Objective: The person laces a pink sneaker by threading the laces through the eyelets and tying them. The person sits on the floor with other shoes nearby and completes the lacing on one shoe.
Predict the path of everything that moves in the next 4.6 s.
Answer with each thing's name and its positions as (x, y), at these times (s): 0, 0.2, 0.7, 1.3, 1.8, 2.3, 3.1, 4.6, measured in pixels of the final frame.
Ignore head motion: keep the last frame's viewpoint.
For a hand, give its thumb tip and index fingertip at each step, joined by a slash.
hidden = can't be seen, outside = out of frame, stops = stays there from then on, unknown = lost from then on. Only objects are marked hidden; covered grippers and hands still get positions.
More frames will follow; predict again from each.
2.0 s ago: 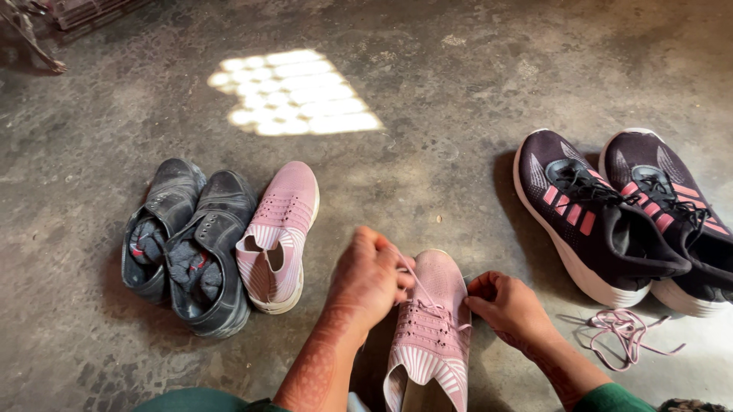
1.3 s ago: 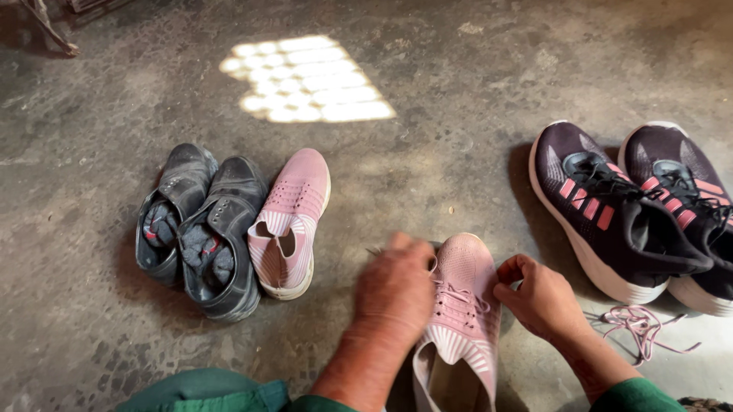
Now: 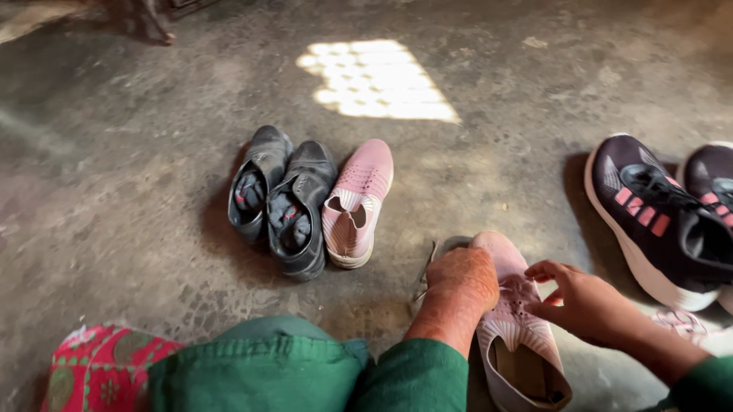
pink knit sneaker: (513, 320) (496, 309) (478, 308) (476, 300) (477, 307) (474, 304) (481, 308) (467, 308)
pink shoelace: (512, 292) (498, 281) (469, 292) (480, 291) (493, 274) (500, 284) (534, 247) (492, 278)
left hand: (484, 283)/(476, 268) (480, 273)/(469, 261) (444, 309)/(443, 306) (436, 285)/(440, 275) (436, 293)/(424, 289) (417, 294)/(414, 288) (483, 267)/(479, 259) (433, 213)/(439, 226)
right hand: (520, 306)/(525, 272) (499, 288)/(510, 269) (475, 309)/(496, 276) (506, 335)/(508, 329) (542, 254)/(552, 279) (628, 222)/(620, 223) (486, 288)/(470, 264) (443, 317)/(458, 303)

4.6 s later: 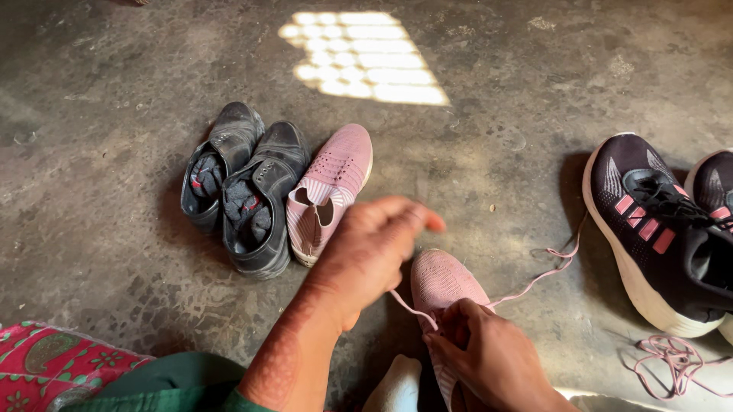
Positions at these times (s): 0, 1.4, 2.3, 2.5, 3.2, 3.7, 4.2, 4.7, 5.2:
pink knit sneaker: (458, 332) (478, 342) (478, 340) (477, 341) (475, 343) (475, 344) (475, 341) (477, 341) (481, 338)
pink shoelace: (487, 304) (518, 313) (522, 306) (523, 307) (521, 307) (518, 306) (522, 301) stops
left hand: (426, 234)/(432, 247) (419, 285)/(412, 280) (435, 318)/(427, 306) (440, 310)/(435, 301) (435, 310)/(433, 299) (435, 307)/(434, 298) (438, 305)/(428, 303) (443, 307)/(442, 308) (447, 305)/(448, 310)
right hand: (432, 341)/(449, 325) (461, 312)/(461, 313) (463, 319)/(466, 311) (460, 321)/(463, 313) (459, 325)/(462, 316) (461, 327)/(461, 318) (464, 318)/(464, 316) stops

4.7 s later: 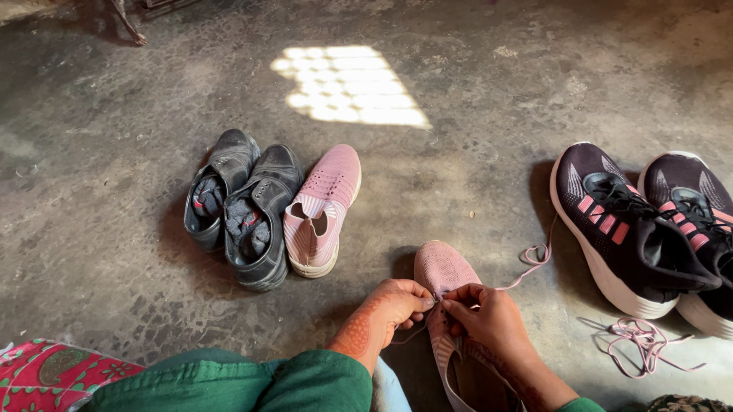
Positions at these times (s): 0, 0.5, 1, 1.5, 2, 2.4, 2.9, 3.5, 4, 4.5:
pink shoelace: (502, 288) (501, 287) (498, 286) (497, 285) (504, 284) (475, 285) (510, 285) (499, 303) (490, 290) (502, 287)
left hand: (431, 301)/(430, 301) (435, 298)/(436, 303) (431, 292)/(435, 308) (439, 295)/(442, 309) (446, 327)/(411, 294) (450, 340)/(407, 291) (455, 345)/(414, 299) (454, 310)/(461, 303) (458, 289)/(450, 288) (486, 281)/(483, 281)
right hand: (448, 304)/(451, 303) (451, 304)/(453, 301) (451, 306)/(453, 301) (448, 307)/(452, 304) (457, 295)/(459, 300) (547, 241)/(537, 257) (708, 222)/(693, 242) (508, 290)/(508, 277) (501, 293)/(514, 294) (521, 257)/(518, 245)

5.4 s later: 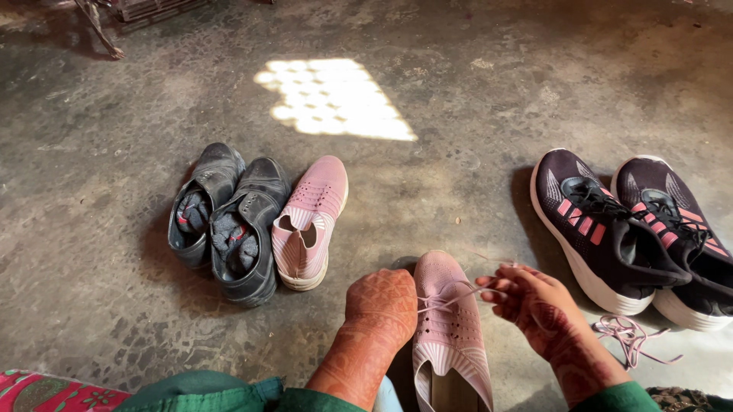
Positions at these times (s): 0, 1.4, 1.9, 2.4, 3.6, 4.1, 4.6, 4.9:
pink knit sneaker: (449, 335) (449, 335) (449, 335) (446, 323) (445, 318) (447, 320) stops
pink shoelace: (456, 298) (451, 292) (457, 304) (444, 301) (433, 301) (443, 298) (449, 303) (455, 300)
left hand: (401, 296)/(401, 297) (376, 276)/(372, 272) (395, 304)/(396, 303) (406, 308)/(406, 299) (370, 305)/(367, 298) (408, 307)/(405, 314) (423, 291)/(420, 296) (404, 283)/(396, 286)
right hand: (508, 269)/(502, 275) (469, 293)/(471, 289) (475, 320)/(470, 287) (474, 317)/(477, 307) (453, 306)/(453, 296) (458, 300)/(462, 295) (452, 322)/(443, 288) (468, 293)/(467, 296)

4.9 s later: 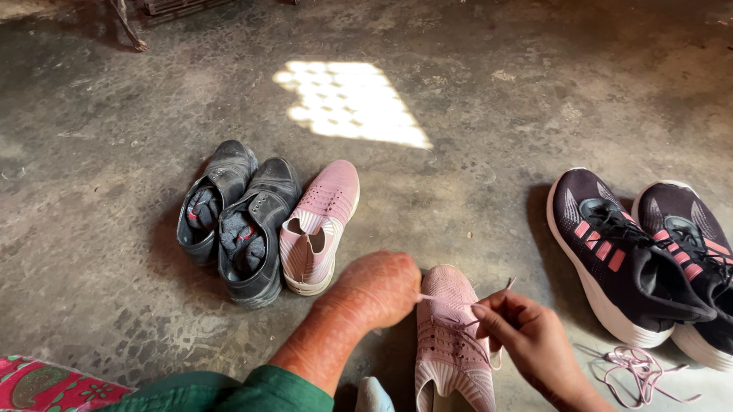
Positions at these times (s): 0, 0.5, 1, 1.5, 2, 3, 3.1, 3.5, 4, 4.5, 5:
pink knit sneaker: (452, 343) (449, 341) (449, 341) (450, 341) (451, 342) (451, 342) (450, 342) (450, 342) (448, 346) (450, 348) (442, 356)
left hand: (411, 299)/(402, 302) (426, 311)/(420, 311) (420, 301)/(421, 298) (424, 294)/(419, 298) (443, 322)/(427, 309) (413, 331)/(416, 325) (413, 332)/(415, 326) (412, 330)/(415, 325) (425, 337)/(416, 328) (430, 341)/(419, 322) (431, 317)/(417, 313)
right hand: (477, 314)/(475, 316) (455, 330)/(453, 316) (461, 327)/(464, 298) (466, 327)/(468, 302) (455, 331)/(452, 319) (450, 344)/(449, 329) (449, 345)/(449, 330) (445, 343)/(446, 333) (443, 340)/(440, 341) (442, 341)/(445, 334) (414, 368)/(440, 326)

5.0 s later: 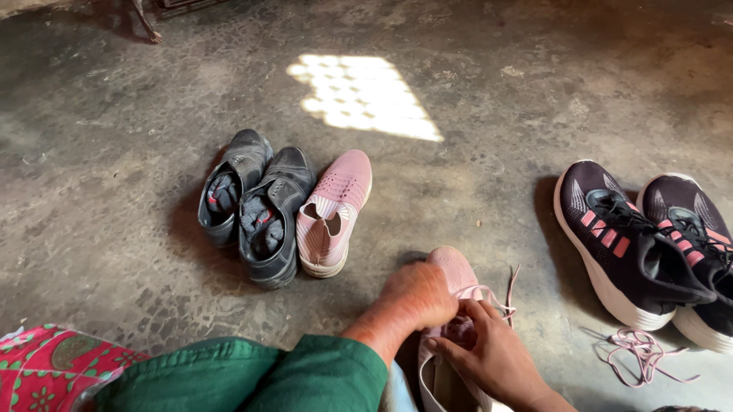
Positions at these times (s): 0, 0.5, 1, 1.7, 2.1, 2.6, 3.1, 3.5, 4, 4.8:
pink shoelace: (474, 293) (447, 302) (428, 295) (456, 317) (484, 316) (487, 348) (492, 325) (487, 308) (481, 310) (483, 304)
left hand: (445, 297)/(430, 295) (437, 219)/(436, 238) (370, 173)/(382, 182) (486, 269)/(474, 282) (446, 301)/(458, 290) (444, 305)/(451, 300) (443, 296)/(447, 291) (441, 297)/(442, 288) (449, 291)/(456, 290) (475, 379)/(466, 370)
right hand: (430, 342)/(453, 305) (430, 346)/(451, 315) (433, 348)/(455, 320) (478, 284)/(466, 282) (583, 244)/(556, 269) (576, 250)/(554, 285) (646, 233)/(616, 265) (502, 322)/(510, 305) (504, 332)/(507, 328) (534, 307)/(545, 319)

